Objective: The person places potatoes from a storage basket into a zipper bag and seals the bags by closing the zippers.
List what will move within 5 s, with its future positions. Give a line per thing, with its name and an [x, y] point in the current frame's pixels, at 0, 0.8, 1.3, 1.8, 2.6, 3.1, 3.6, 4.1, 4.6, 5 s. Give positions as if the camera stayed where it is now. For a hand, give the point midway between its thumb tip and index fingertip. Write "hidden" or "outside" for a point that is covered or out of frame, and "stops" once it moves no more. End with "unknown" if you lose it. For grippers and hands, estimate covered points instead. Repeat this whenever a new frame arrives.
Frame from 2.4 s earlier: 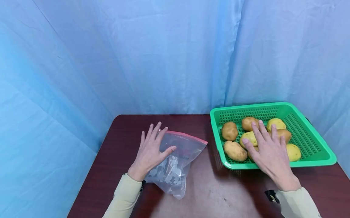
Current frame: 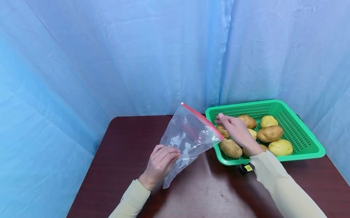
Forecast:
clear zipper bag with red seal: [189, 140] [188, 137] [194, 133] [189, 137] [190, 144] [193, 146] [194, 148] [192, 151] stops
left hand: [183, 154] [181, 154] [175, 152] [181, 120] [188, 131] [195, 135] [194, 140] [198, 145] [196, 144] [194, 143]
right hand: [219, 116] [213, 123] [213, 120] [204, 129] [209, 136] [221, 141] [225, 149] [226, 149] [248, 141] [260, 132]

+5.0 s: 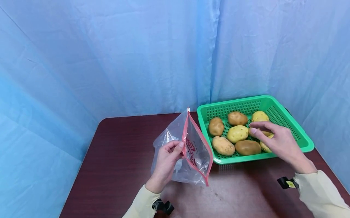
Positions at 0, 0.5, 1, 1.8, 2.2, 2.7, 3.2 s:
large brown potato: [261, 130] [261, 130] [261, 130] [260, 130] [264, 125] [262, 128] [248, 134]
right hand: [252, 129] [256, 125] [256, 127] [257, 129] [261, 126] [263, 127] [253, 130]

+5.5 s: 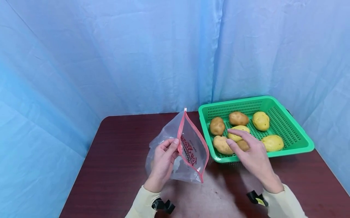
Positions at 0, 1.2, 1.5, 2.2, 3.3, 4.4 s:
pale tan potato: [223, 145] [223, 145] [223, 145] [224, 145] [229, 137] [226, 136]
right hand: [230, 135] [226, 133] [224, 135] [220, 140] [226, 135] [227, 133]

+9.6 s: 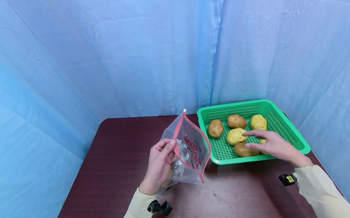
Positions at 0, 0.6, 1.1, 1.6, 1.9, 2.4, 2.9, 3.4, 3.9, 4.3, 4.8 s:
oblong brown potato: [247, 150] [247, 150] [246, 150] [245, 150] [245, 148] [247, 141] [245, 141] [238, 142] [225, 145] [210, 145] [196, 146]
right hand: [246, 139] [243, 143] [242, 148] [241, 149] [243, 146] [245, 139] [246, 138] [240, 139] [228, 142] [215, 143] [199, 141]

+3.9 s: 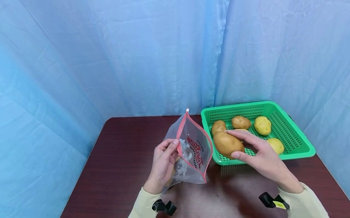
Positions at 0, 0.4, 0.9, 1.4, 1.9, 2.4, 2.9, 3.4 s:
oblong brown potato: [229, 145] [215, 145] [200, 145] [194, 149] [175, 164] stops
left hand: [181, 140] [181, 140] [180, 139] [178, 138] [171, 136] [168, 138] stops
right hand: [232, 143] [218, 143] [202, 141] [192, 146] [210, 140] [235, 131] [236, 126] [236, 122]

